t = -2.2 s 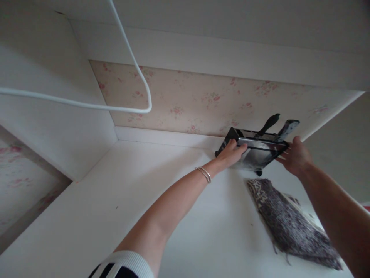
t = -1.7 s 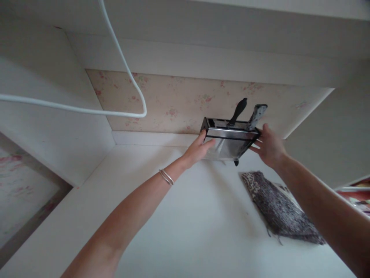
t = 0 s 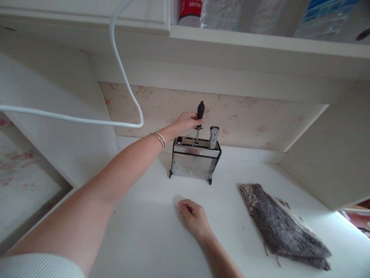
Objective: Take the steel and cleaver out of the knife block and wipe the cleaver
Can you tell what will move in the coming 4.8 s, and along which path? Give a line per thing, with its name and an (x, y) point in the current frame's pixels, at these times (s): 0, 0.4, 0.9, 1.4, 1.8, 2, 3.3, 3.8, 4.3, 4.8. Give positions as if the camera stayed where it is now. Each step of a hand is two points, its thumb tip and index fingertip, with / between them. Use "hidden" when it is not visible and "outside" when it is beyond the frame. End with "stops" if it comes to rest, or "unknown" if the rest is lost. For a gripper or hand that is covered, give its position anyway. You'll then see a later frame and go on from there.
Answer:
black-handled honing steel: (198, 127) (201, 115) (200, 103) (200, 96) (163, 142) (138, 163) (78, 231) (71, 231) (68, 231) (68, 232)
cleaver with mottled grey handle: (212, 145) (212, 145) (212, 145) (212, 145) (212, 145) (212, 145) (212, 145) (212, 145) (221, 119) (223, 108)
left hand: (205, 121)/(203, 123) (208, 107)/(208, 107) (209, 94)/(207, 96) (208, 87)/(207, 84) (154, 161)/(166, 160) (127, 183)/(141, 181) (44, 271)/(77, 255) (48, 255)/(71, 243) (57, 255)/(70, 241) (57, 255)/(67, 247)
right hand: (182, 205)/(178, 208) (182, 205)/(178, 208) (182, 206)/(177, 209) (181, 207)/(177, 209) (180, 207)/(177, 210) (179, 206)/(177, 209) (218, 140)/(227, 132) (206, 139)/(214, 144) (223, 97)/(235, 106) (233, 92)/(241, 92)

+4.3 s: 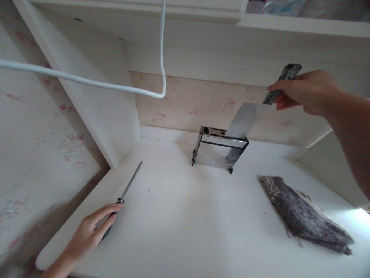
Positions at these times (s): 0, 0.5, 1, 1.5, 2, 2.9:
cleaver with mottled grey handle: (257, 110) (268, 98) (181, 170) (149, 196) (145, 199) (146, 202)
left hand: (116, 217)/(122, 209) (116, 217)/(121, 213) (113, 215)/(117, 212) (110, 214)/(114, 212) (109, 213)/(113, 210) (109, 197)/(110, 199)
right hand: (267, 87)/(275, 97) (293, 82)/(294, 82) (177, 193)/(174, 189) (138, 225)/(136, 224) (139, 228)/(137, 226) (174, 216)/(165, 211)

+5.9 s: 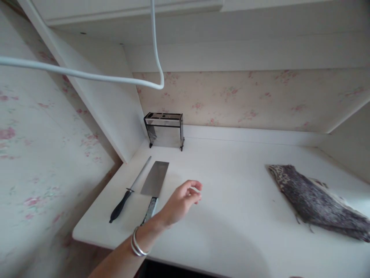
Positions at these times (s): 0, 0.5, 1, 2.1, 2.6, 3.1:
grey-brown patterned cloth: (316, 204) (316, 204) (284, 197) (180, 191) stops
left hand: (200, 193)/(201, 187) (197, 213)/(199, 215) (201, 216)/(204, 214) (209, 184)/(209, 185) (211, 193)/(210, 194) (201, 183)/(197, 183)

